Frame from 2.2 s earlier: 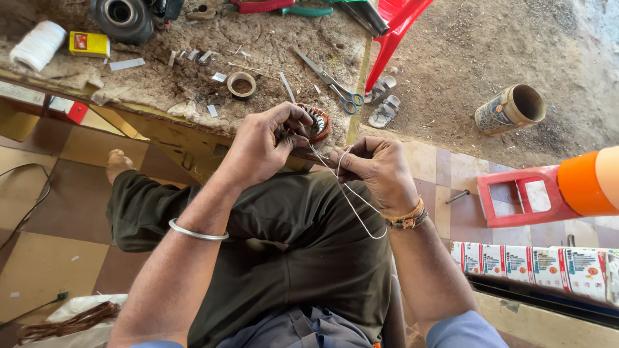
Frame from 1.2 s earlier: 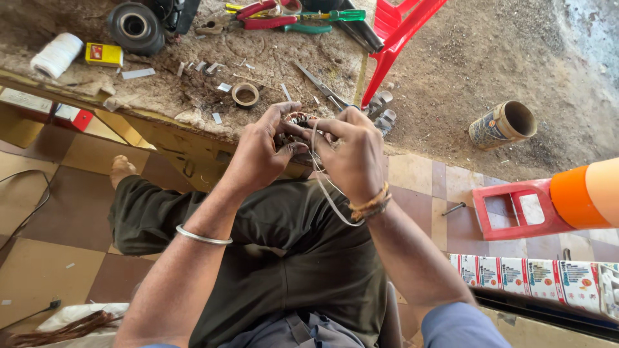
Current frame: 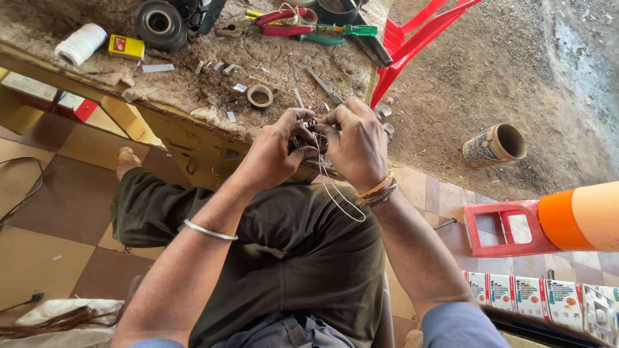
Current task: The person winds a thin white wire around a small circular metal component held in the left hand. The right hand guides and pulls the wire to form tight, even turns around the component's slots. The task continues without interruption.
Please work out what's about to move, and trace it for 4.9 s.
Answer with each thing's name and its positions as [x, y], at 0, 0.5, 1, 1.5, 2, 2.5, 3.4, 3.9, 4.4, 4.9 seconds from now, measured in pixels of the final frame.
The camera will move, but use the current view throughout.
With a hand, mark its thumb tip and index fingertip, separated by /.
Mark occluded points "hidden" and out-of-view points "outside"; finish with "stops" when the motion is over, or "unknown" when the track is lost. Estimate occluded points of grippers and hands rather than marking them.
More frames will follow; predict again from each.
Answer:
round copper-wound motor stator: [309, 138] [317, 138] [323, 137] [327, 138] [324, 134] [324, 132] [323, 134] [323, 135] [326, 134] [330, 141]
thin white thread: [334, 196] [340, 189] [384, 212] [357, 212] [336, 158] [323, 213] [315, 222] [335, 208] [336, 212] [335, 214]
left hand: [311, 153]/[312, 115] [311, 151]/[315, 124] [316, 152]/[325, 141] [321, 155]/[328, 146] [317, 152]/[321, 143] [318, 151]/[322, 145] [326, 154]/[322, 145] [318, 154]/[322, 145] [313, 154]/[326, 144] [316, 164]/[329, 152]
right hand: [321, 125]/[328, 122] [388, 121]/[392, 124] [496, 267]/[490, 266] [397, 237]/[399, 234] [332, 167]/[334, 174] [343, 169]/[336, 161] [329, 177]/[330, 157] [342, 159]/[342, 152] [341, 164]/[346, 160] [335, 177]/[335, 172]

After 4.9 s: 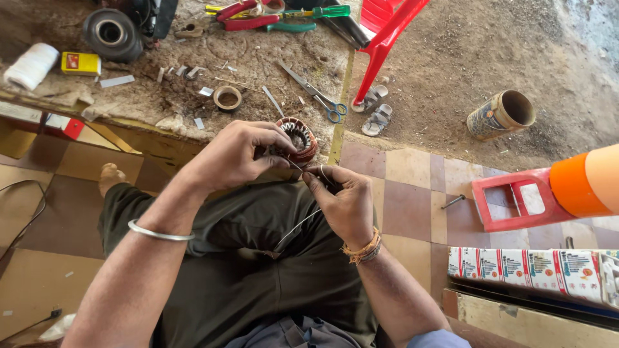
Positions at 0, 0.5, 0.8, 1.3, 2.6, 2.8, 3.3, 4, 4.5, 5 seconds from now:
thin white thread: [309, 216] [342, 209] [381, 225] [371, 224] [300, 177] [300, 179] [310, 172] [296, 175] [302, 168] [303, 189]
left hand: [283, 166]/[294, 151] [284, 156]/[291, 147] [285, 156]/[291, 149] [288, 156]/[294, 152] [281, 156]/[286, 149] [281, 157]/[287, 149] [280, 151]/[290, 114] [283, 153]/[282, 114] [285, 153]/[282, 121] [286, 155]/[285, 129]
right hand: [306, 176]/[307, 170] [382, 236]/[373, 232] [454, 294]/[448, 291] [453, 261]/[453, 255] [310, 175]/[314, 171] [308, 168]/[312, 168] [297, 164]/[304, 167] [297, 171]/[301, 168] [302, 174]/[312, 172] [323, 197]/[325, 194]

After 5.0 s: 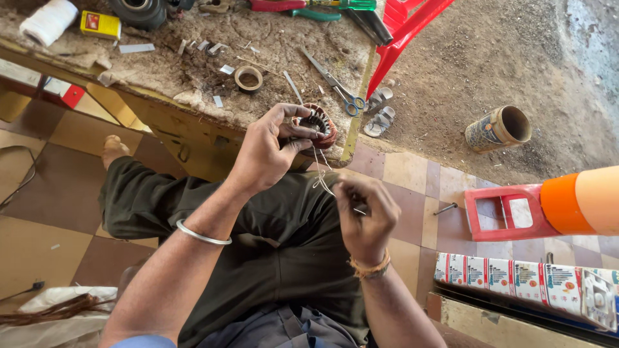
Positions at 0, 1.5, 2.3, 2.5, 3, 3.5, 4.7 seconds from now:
thin white thread: [321, 177] [312, 168] [307, 168] [307, 169] [317, 161] [314, 168] [335, 203]
left hand: [306, 141]/[308, 115] [304, 143]/[309, 123] [302, 143]/[309, 127] [303, 142]/[308, 128] [304, 143]/[310, 130] stops
right hand: [341, 186]/[344, 183] [337, 165]/[338, 154] [313, 174]/[317, 168] [308, 181]/[309, 170] [297, 185]/[299, 179] [322, 174]/[328, 167] [370, 244]/[362, 238]

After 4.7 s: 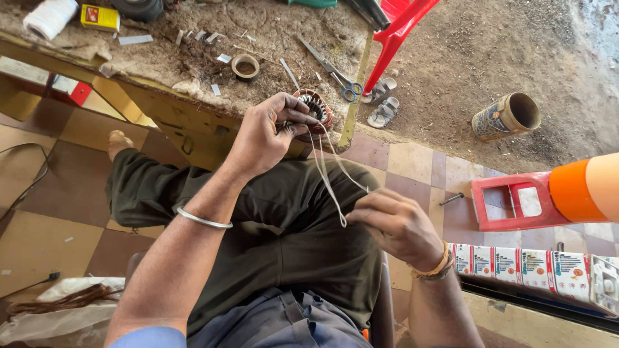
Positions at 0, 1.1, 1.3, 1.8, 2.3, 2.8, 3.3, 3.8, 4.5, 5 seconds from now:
thin white thread: [329, 184] [306, 164] [308, 163] [310, 164] [336, 193] [352, 244] [333, 226] [325, 223] [322, 167] [316, 140]
left hand: [298, 127]/[304, 114] [297, 126]/[300, 113] [296, 126]/[302, 113] [297, 125]/[303, 114] [300, 127]/[305, 115] [303, 131]/[315, 117] [309, 129]/[319, 115] [303, 127]/[313, 111] [302, 126]/[311, 108] [303, 122]/[311, 116]
right hand: [364, 224]/[355, 218] [339, 158]/[338, 151] [325, 153]/[325, 146] [328, 179]/[329, 166] [339, 247]/[338, 243] outside [357, 333]/[352, 321] [352, 306]/[346, 293] [312, 164]/[315, 165] [309, 171]/[309, 173]

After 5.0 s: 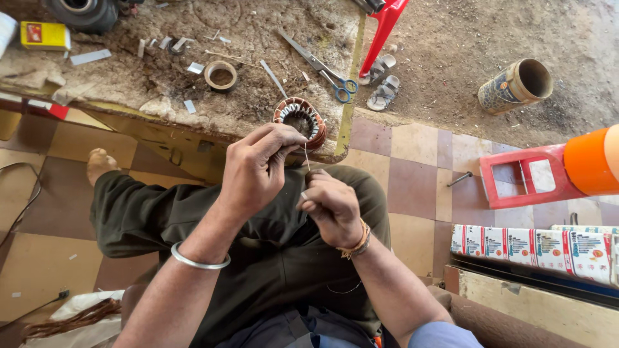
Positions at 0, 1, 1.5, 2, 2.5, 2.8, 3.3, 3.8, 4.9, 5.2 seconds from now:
round copper-wound motor stator: [300, 124] [306, 112] [298, 112] [296, 113] [302, 116] [302, 115] [299, 114] stops
thin white thread: [309, 164] [338, 184] [325, 179] [364, 206] [385, 187] [373, 186] [319, 163] [341, 173] [309, 143] [311, 145]
left hand: [292, 143]/[301, 136] [300, 146]/[311, 124] [293, 132]/[302, 123] [290, 134]/[298, 124] [295, 135]/[302, 130] [297, 136]/[302, 130] [293, 132]/[300, 126] [290, 131]/[300, 125] [294, 133]/[297, 98] [295, 131]/[285, 98]
right hand: [304, 203]/[305, 202] [394, 104]/[368, 124] [376, 118]/[357, 133] [392, 256]/[394, 253] [475, 252]/[478, 252] [429, 240]/[429, 232] [336, 173]/[329, 172] [348, 142]/[340, 147] [313, 151]/[311, 137] [321, 153]/[323, 146]

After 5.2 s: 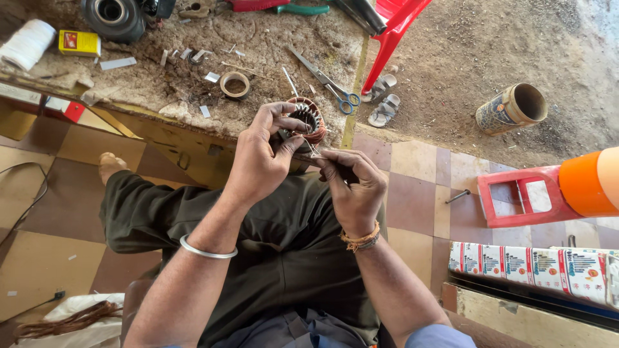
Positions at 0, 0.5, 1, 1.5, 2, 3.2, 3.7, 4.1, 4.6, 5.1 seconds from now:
thin white thread: [313, 152] [311, 151] [325, 173] [324, 183] [332, 182] [330, 184] [352, 208] [362, 230] [344, 229] [350, 240]
left hand: [299, 137]/[292, 108] [300, 139]/[292, 109] [299, 137]/[288, 111] [296, 138]/[287, 115] [298, 139]/[293, 119] [301, 140]/[305, 130] [304, 144]/[308, 133] stops
right hand: [322, 160]/[325, 152] [316, 154]/[321, 152] [349, 162]/[335, 160] [305, 119]/[299, 111] [323, 87]/[327, 86] [361, 231]/[349, 221] [389, 267]/[376, 266] [501, 323]/[499, 326] [375, 324]/[366, 312] [328, 151]/[319, 134]

